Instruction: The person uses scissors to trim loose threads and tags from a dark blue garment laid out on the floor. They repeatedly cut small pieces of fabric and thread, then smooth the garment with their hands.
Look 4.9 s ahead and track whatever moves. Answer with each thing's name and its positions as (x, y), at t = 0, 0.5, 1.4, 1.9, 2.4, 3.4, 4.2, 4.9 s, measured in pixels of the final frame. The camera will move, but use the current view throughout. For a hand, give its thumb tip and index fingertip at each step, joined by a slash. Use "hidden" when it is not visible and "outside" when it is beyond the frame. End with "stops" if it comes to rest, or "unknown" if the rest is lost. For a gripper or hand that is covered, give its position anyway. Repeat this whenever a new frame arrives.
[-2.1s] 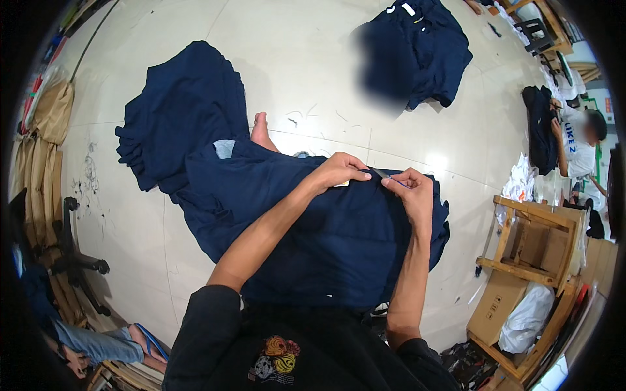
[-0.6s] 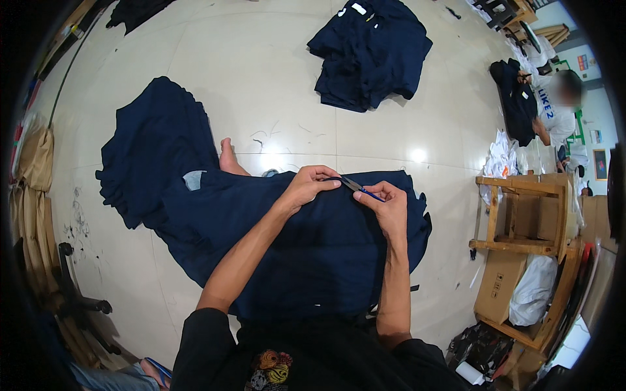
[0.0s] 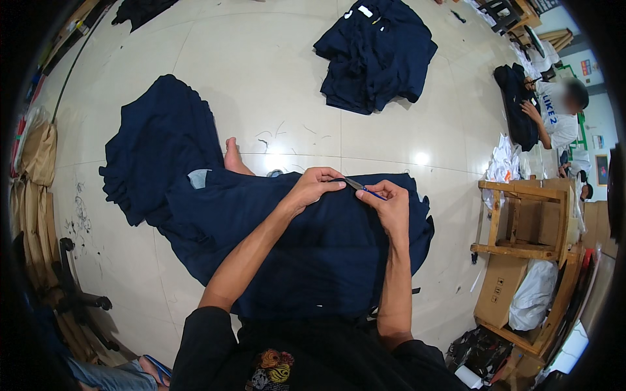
blue-handled thread snips: (363, 189) (360, 187) (362, 185) (373, 186) (379, 181) (367, 184) (362, 190) (362, 189)

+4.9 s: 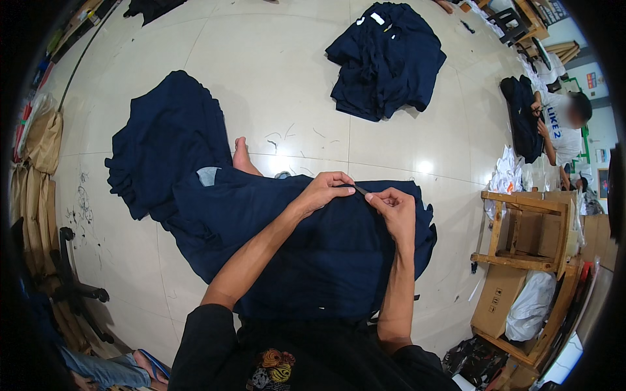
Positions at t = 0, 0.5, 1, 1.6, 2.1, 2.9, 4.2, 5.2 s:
blue-handled thread snips: (368, 195) (369, 189) (377, 194) (370, 197) (375, 212) (400, 209) (372, 204) (384, 214)
left hand: (353, 191)/(354, 187) (354, 189)/(354, 187) (342, 181)/(339, 173) (317, 164)/(315, 137) (345, 201)/(346, 180) (360, 194)/(355, 184) (344, 197)/(334, 183) (349, 197)/(350, 195)
right hand: (369, 196)/(372, 198) (372, 192)/(375, 194) (380, 197)/(378, 196) (356, 197)/(369, 201) (369, 202)/(374, 207) (388, 210)/(396, 212) (364, 203)/(370, 200) (386, 216)/(381, 216)

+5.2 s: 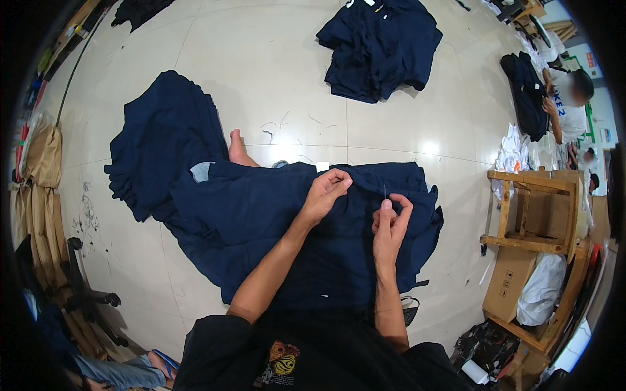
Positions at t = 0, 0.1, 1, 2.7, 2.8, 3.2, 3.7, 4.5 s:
blue-handled thread snips: (385, 198) (375, 197) (367, 200) (331, 171) (328, 173) (318, 179) (312, 159) (307, 171)
left hand: (349, 182)/(350, 181) (349, 182)/(351, 181) (330, 168)/(329, 157) (283, 170)/(287, 163) (283, 170)/(287, 162) (283, 169)/(287, 162) (290, 158)/(282, 164) (295, 151)/(289, 155)
right hand: (387, 200)/(383, 200) (381, 199)/(366, 210) (376, 192)/(358, 206) (318, 168)/(318, 169) (315, 172)/(316, 171) (308, 179)/(310, 172) (306, 165)/(313, 161) (302, 179)/(312, 178)

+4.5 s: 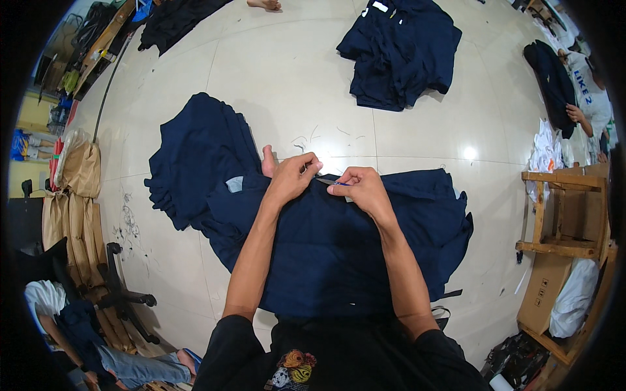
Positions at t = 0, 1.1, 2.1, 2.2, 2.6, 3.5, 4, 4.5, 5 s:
blue-handled thread snips: (335, 183) (358, 190) (327, 274) (353, 244) (414, 212) (407, 305) (362, 271) (354, 269) (333, 290)
dark blue garment: (331, 241) (333, 245) (331, 252) (332, 251) (337, 250) (327, 264) (322, 258) stops
left hand: (323, 163)/(318, 168) (287, 213)/(301, 196) (301, 208)/(300, 194) (302, 207)/(301, 194) (313, 233)/(307, 213) (304, 306)/(300, 295) (304, 300)/(307, 288) (308, 294)/(311, 291) (297, 291)/(300, 291)
right hand: (331, 190)/(341, 189) (348, 186)/(336, 186) (332, 270)/(326, 250) (344, 241)/(346, 231) (409, 212)/(418, 207) (403, 300)/(404, 286) (353, 275)/(358, 260) (345, 275)/(354, 263) (330, 296)/(338, 284)

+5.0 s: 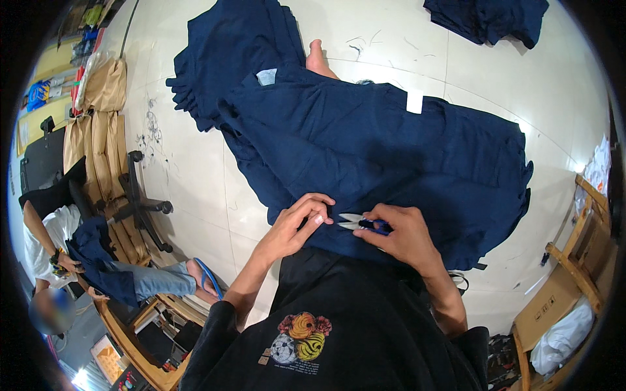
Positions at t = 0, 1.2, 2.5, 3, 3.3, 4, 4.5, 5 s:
blue-handled thread snips: (365, 224) (382, 196) (367, 220) (370, 219) (426, 107) (448, 77) stops
dark blue garment: (362, 181) (362, 182) (360, 175) (361, 171) (380, 170) stops
left hand: (322, 215)/(327, 216) (311, 227)/(310, 219) (334, 215)/(334, 211) (326, 212)/(327, 208) (276, 261)/(253, 231) (339, 211)/(332, 199) (347, 221)/(335, 204) (350, 227)/(331, 207)
right hand: (360, 231)/(372, 218) (372, 204)/(385, 191) (361, 228)/(371, 215) (366, 223)/(376, 213) (421, 114)/(426, 108) (442, 75)/(452, 76) (441, 86)/(447, 84) (443, 86)/(448, 84)

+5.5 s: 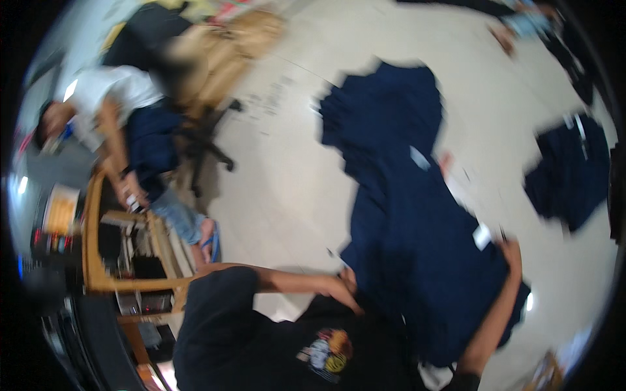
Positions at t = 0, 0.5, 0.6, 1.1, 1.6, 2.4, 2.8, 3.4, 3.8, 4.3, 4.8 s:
blue-handled thread snips: (505, 239) (524, 233) (521, 231) (514, 230) (520, 227) (520, 225) (518, 224) (521, 227) (518, 227) (519, 226) (518, 273)
left hand: (353, 315)/(341, 283) (340, 210)/(341, 217) (368, 223)/(369, 230) (408, 251)/(410, 268) (441, 243)/(445, 237) (446, 339)/(468, 323) (415, 363)/(438, 354) (438, 291)/(452, 270) (420, 361)/(460, 330) (408, 363)/(414, 365) (486, 254)/(490, 251)
right hand: (496, 240)/(498, 243) (514, 234)/(515, 236) (513, 233)/(514, 233) (507, 233)/(511, 230) (514, 229)/(516, 226) (514, 228)/(517, 222) (513, 228)/(516, 225) (514, 227)/(519, 226) (512, 226)/(518, 224) (513, 224)/(519, 223) (514, 258)/(516, 258)

